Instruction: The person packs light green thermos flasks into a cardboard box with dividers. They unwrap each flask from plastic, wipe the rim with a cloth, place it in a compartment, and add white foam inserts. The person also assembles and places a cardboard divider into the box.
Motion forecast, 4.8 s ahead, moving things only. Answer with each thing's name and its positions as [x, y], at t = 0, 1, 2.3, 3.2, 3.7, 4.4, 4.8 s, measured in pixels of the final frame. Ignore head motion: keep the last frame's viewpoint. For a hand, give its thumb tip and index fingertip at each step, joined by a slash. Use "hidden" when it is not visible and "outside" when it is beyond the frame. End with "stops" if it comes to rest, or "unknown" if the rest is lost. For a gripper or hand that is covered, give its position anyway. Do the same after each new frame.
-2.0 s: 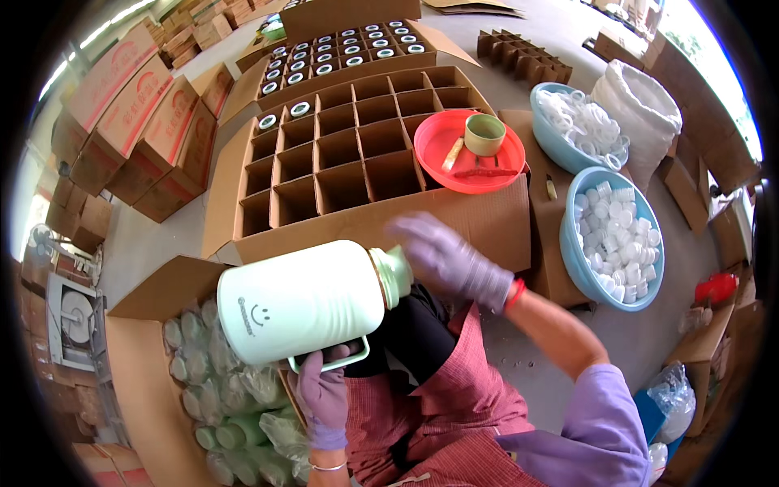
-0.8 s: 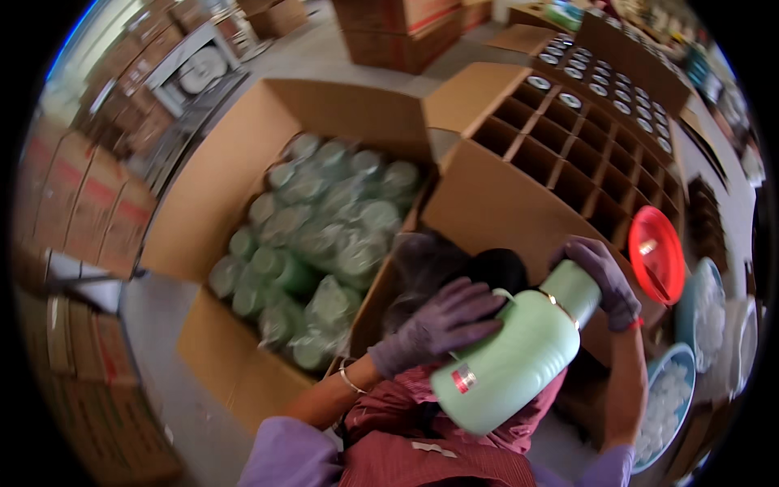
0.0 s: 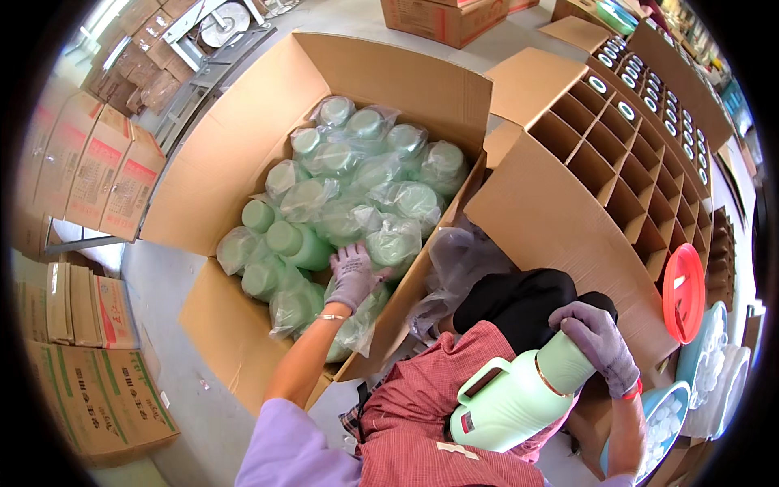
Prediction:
light green thermos flask: [511, 403] [545, 415] [512, 409] [287, 267] [311, 277] [323, 265] [323, 265]
green cup lid: [566, 360] [567, 361] [543, 362] [240, 271] [293, 273] [317, 260] [317, 260]
clear plastic bag: [358, 314] [581, 226] [520, 387] [282, 270] [307, 276] [324, 261] [324, 261]
green cup lid: [285, 237] [285, 237] [285, 237] [285, 237] [285, 237] [285, 237] [271, 211]
left hand: [385, 270]/[361, 246] [522, 183]/[528, 182] [416, 426]/[430, 417] [294, 302]/[294, 289] [320, 301]/[315, 297] [291, 236]/[284, 228] [290, 219]/[251, 196]
right hand: [566, 325]/[557, 322] [587, 240]/[594, 213] [499, 453]/[508, 448] [388, 313]/[381, 301] [425, 316]/[415, 293] [359, 315]/[350, 288] [383, 320]/[378, 283]

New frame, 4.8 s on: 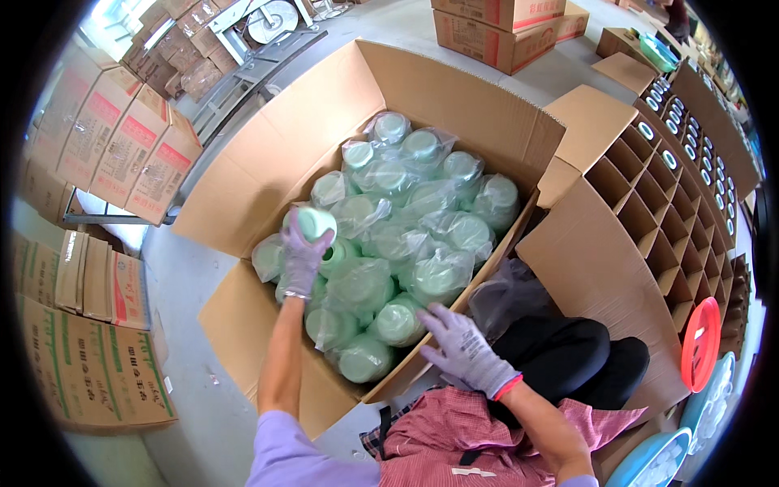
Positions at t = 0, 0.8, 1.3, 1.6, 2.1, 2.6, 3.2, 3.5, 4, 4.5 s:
light green thermos flask: [340, 256] [322, 247] [359, 242] [623, 339] [660, 385] [685, 302] [679, 291] [679, 303] [676, 317] [687, 321]
green cup lid: [314, 225] [716, 332] [711, 350] stops
small knife with pale handle: [700, 330] [700, 330] [710, 318] [717, 311] [692, 393] [668, 388] [638, 380] [616, 395] [616, 427] [618, 427]
left hand: [332, 234]/[293, 206] [324, 243]/[311, 245] [301, 223]/[293, 194] [598, 349]/[582, 216] [632, 427]/[701, 361] [641, 378]/[701, 351] [640, 365]/[675, 349] [641, 379]/[659, 353] [636, 377]/[662, 336] [647, 359]/[677, 327]
right hand: [423, 351]/[423, 314] [710, 343]/[710, 344] [689, 320]/[692, 320] [713, 322]/[715, 312] [687, 417]/[693, 395] [657, 415]/[678, 385] [635, 413]/[644, 394] [625, 418]/[613, 408] [626, 417]/[605, 440] [631, 403]/[625, 414]

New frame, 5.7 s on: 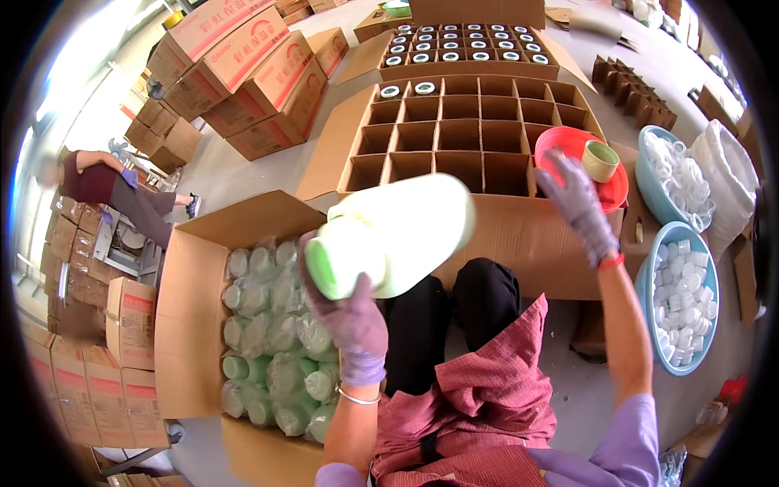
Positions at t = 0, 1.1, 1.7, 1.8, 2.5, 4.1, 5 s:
light green thermos flask: [396, 234] [444, 384] [452, 392] [453, 394] [448, 369] stops
round green thermos base cap: hidden [443, 342] [444, 341] [441, 333] [431, 266] [695, 217] [490, 149]
left hand: [358, 272]/[320, 242] [383, 332]/[405, 319] [439, 376]/[434, 322] [438, 376]/[435, 324] [417, 298]/[421, 260] [464, 316]/[467, 299] [376, 185]/[355, 167]
right hand: [537, 172]/[549, 153] [489, 338]/[484, 326] [481, 344]/[485, 311] [466, 357]/[466, 322] [430, 284]/[430, 250] [670, 236]/[685, 217] [431, 96]/[428, 84]

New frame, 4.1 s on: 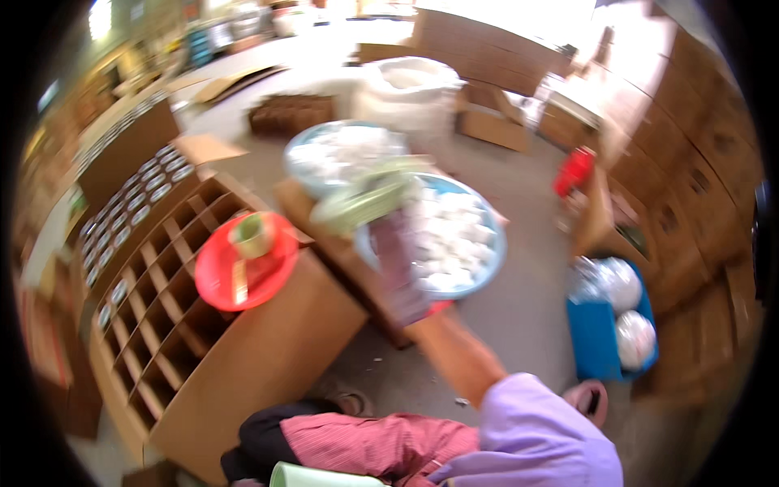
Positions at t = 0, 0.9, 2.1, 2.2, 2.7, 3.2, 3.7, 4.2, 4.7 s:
light green thermos flask: [319, 477] [319, 477] [319, 477] [319, 477] [319, 477] [319, 477] outside outside outside
round green thermos base cap: [369, 197] [188, 308] stops
silver glass thermos liner: hidden [120, 284] [109, 388] [116, 397] [174, 458] outside outside outside [274, 476]
left hand: [276, 458]/[271, 439] [160, 398]/[138, 395] [143, 401]/[88, 392] [143, 411]/[103, 417] [178, 467]/[181, 439] outside/[216, 468] outside outside outside
right hand: [356, 240]/[354, 214] [135, 283]/[127, 272] [143, 335]/[141, 357] [147, 344]/[138, 331] [239, 469]/[179, 419] [354, 459]/[312, 439] outside outside outside/[226, 468]

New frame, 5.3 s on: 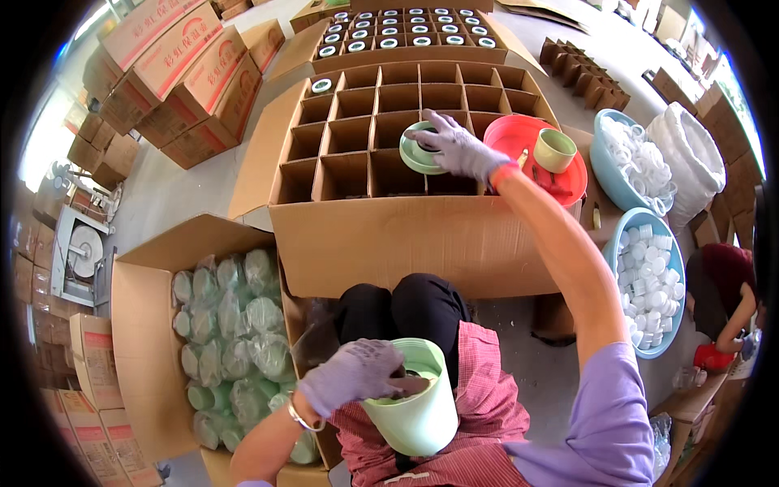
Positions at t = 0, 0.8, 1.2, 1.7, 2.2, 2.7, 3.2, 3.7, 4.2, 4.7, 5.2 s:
light green thermos flask: [411, 402] [404, 416] [404, 416] [437, 418] [453, 425] [448, 388] [466, 366] [459, 357] [365, 339] [353, 354] [380, 369]
round green thermos base cap: [425, 147] [378, 307] [396, 377] [459, 387] [498, 390] [513, 367] [523, 348] [513, 330] [400, 316] [379, 335] [417, 342]
silver glass thermos liner: [410, 377] [397, 392] hidden hidden hidden hidden hidden hidden hidden hidden hidden
red two-pronged wrench: [551, 187] [551, 187] [551, 187] [551, 187] [551, 187] [551, 187] [551, 187] [551, 187] [530, 183] [458, 362] [434, 338]
left hand: [407, 378]/[392, 367] [388, 368]/[381, 310] [393, 406]/[397, 364] [387, 386]/[390, 361] [413, 411]/[420, 404] [407, 373]/[410, 348] [422, 365]/[431, 348] [395, 342]/[396, 323] [291, 321]/[295, 312] [323, 318]/[328, 314] [328, 347]/[334, 344]
right hand: [430, 156]/[408, 138] [401, 279]/[385, 295] [392, 340]/[380, 331] [472, 406]/[470, 358] [503, 413]/[502, 376] [506, 342]/[497, 300] [514, 315]/[486, 289] [501, 306]/[484, 265] [534, 182]/[536, 179] [443, 336]/[435, 332] [423, 359]/[428, 330]

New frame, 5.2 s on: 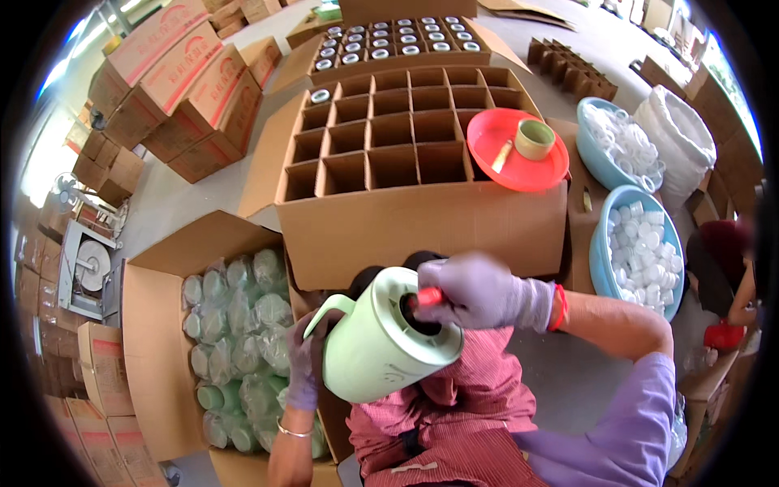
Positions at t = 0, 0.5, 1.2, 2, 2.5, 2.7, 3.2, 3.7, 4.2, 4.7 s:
light green thermos flask: [383, 341] [423, 382] [332, 305] [357, 280] [333, 273] [343, 258] [334, 254] [329, 284] [410, 396] [389, 394]
green cup lid: [533, 139] [533, 139] [533, 139] [533, 139] [533, 139] [533, 139] [480, 137] [424, 248] [403, 341] [405, 330]
round green thermos base cap: [419, 314] [426, 355] hidden hidden hidden hidden hidden hidden hidden hidden
red two-pronged wrench: [431, 297] [490, 166] [530, 173] [530, 173] [530, 173] [530, 173] [530, 173] [530, 173] hidden hidden
white plastic stopper: hidden hidden hidden [456, 274] [429, 250] [424, 221] [401, 227] hidden hidden hidden
left hand: [334, 322]/[341, 322] [385, 401]/[386, 356] [314, 342]/[330, 330] [349, 334]/[352, 320] [348, 330]/[352, 319] [347, 308]/[352, 293] [329, 310]/[339, 294] [344, 347]/[340, 327] [394, 423]/[401, 404] [316, 356]/[301, 349]
right hand: [422, 321]/[426, 293] [496, 177]/[503, 163] [603, 221]/[612, 207] [448, 290]/[470, 243] [408, 270]/[423, 206] [409, 239]/[415, 184] [483, 169]/[492, 146] [412, 251]/[400, 225] [410, 336]/[384, 318] [382, 309]/[368, 291]

